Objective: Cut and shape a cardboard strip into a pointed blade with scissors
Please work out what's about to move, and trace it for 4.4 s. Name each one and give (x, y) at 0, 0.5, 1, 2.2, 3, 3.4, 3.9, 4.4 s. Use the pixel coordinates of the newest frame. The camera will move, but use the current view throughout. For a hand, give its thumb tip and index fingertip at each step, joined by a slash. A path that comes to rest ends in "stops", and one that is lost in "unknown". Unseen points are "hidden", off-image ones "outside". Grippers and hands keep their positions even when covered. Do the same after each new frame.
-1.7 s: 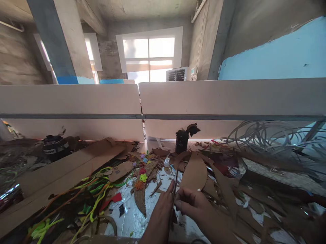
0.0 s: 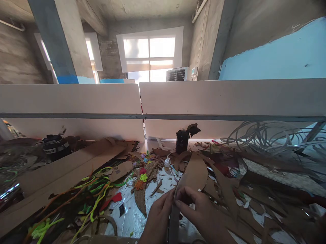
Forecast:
left hand: (175, 192)/(184, 193) (175, 191)/(184, 190) (176, 191)/(182, 199) (174, 200)/(173, 201) (175, 199)/(175, 203) (176, 201)/(175, 205) (176, 200)/(175, 204) (176, 202)/(178, 206)

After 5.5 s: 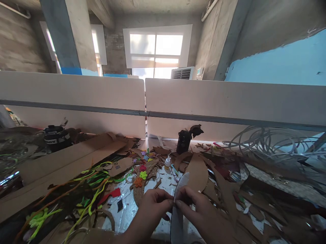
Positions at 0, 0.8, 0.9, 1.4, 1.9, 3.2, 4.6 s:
left hand: (174, 204)/(177, 207) (177, 205)/(179, 208) (177, 204)/(179, 209) (177, 204)/(180, 208) (177, 205)/(179, 210) (179, 198)/(175, 203) (178, 202)/(174, 203)

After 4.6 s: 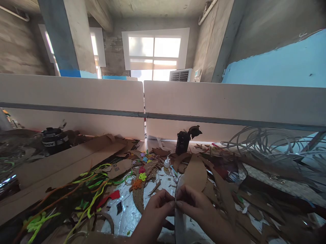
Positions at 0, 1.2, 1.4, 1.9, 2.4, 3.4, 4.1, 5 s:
left hand: (178, 203)/(174, 204) (178, 203)/(174, 206) (178, 204)/(175, 207) (178, 204)/(175, 206) (177, 206)/(175, 207) (177, 195)/(173, 196) (181, 201)/(175, 198) (181, 203)/(178, 197)
right hand: (176, 202)/(178, 203) (178, 204)/(180, 207) (178, 204)/(179, 206) (180, 205)/(180, 207) (179, 206)/(179, 208) (179, 199)/(178, 203) (183, 204)/(184, 210) (186, 206)/(183, 211)

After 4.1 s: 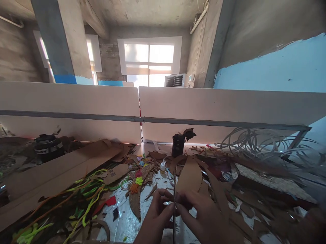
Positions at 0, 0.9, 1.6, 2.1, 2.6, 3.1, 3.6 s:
curved cardboard blade with one white side: (175, 205) (173, 206) (173, 206) (172, 207) (169, 206) (166, 202) (162, 199)
left hand: (175, 202)/(170, 200) (175, 203)/(172, 198) (175, 203)/(175, 198) (172, 201)/(171, 202) (169, 198)/(165, 200) (167, 190)/(159, 191) (163, 187)/(158, 184)
right hand: (177, 205)/(178, 211) (180, 206)/(178, 212) (179, 205)/(179, 212) (178, 207)/(179, 215) (179, 205)/(179, 213) (182, 199)/(182, 206) (189, 192)/(190, 198)

